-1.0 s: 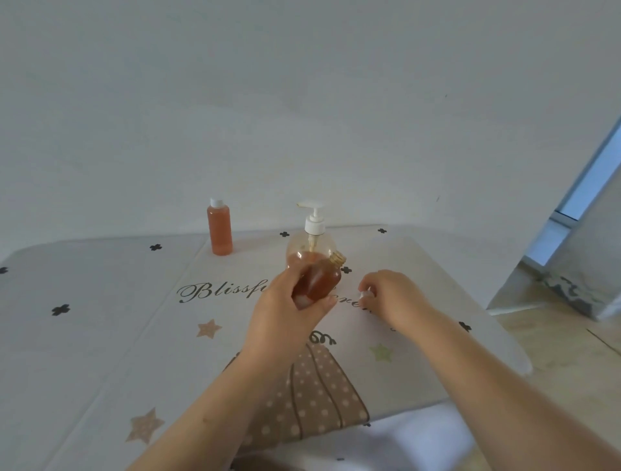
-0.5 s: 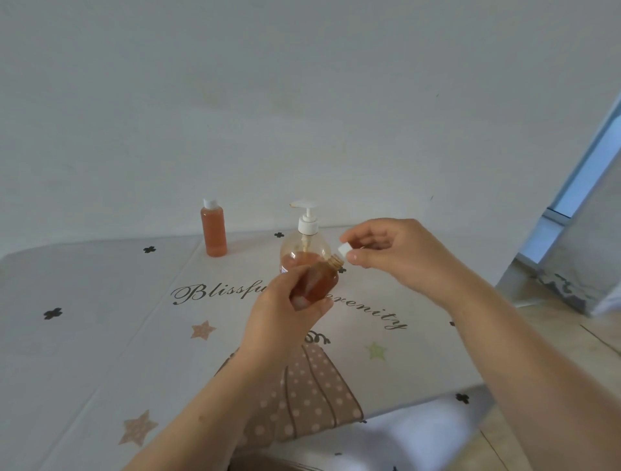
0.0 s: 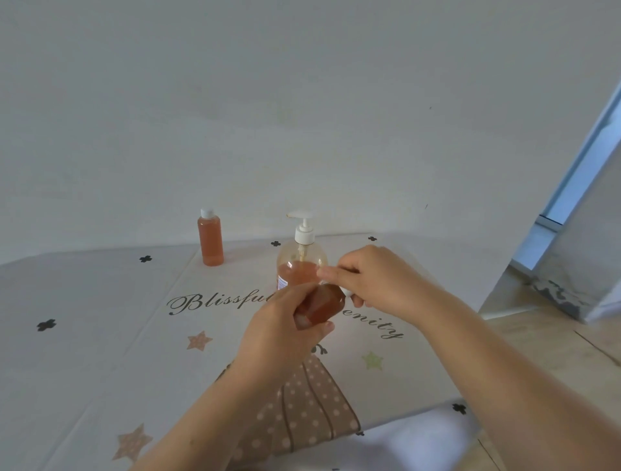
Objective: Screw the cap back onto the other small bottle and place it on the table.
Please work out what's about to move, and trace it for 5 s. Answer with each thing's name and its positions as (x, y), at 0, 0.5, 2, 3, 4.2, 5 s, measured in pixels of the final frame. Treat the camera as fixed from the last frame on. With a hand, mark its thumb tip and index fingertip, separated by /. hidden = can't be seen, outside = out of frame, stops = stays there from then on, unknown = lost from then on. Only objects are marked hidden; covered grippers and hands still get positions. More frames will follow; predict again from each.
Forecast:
small dark brown bottle: (319, 304) (312, 303) (261, 294) (235, 250) (189, 230) (183, 230)
small white screw cap: hidden hidden (283, 258) (239, 224) (187, 203) (182, 203)
small orange bottle with white cap: (211, 240) (211, 240) (211, 240) (210, 239) (160, 232) (161, 233)
left hand: (331, 322)/(331, 288) (326, 320)/(324, 288) (281, 303)/(263, 283) (221, 241)/(210, 227) (165, 235)/(157, 217) (156, 243)/(141, 222)
right hand: (317, 269)/(340, 293) (320, 269)/(341, 298) (271, 266)/(282, 273) (231, 244)/(240, 225) (183, 240)/(195, 226) (186, 244)/(202, 225)

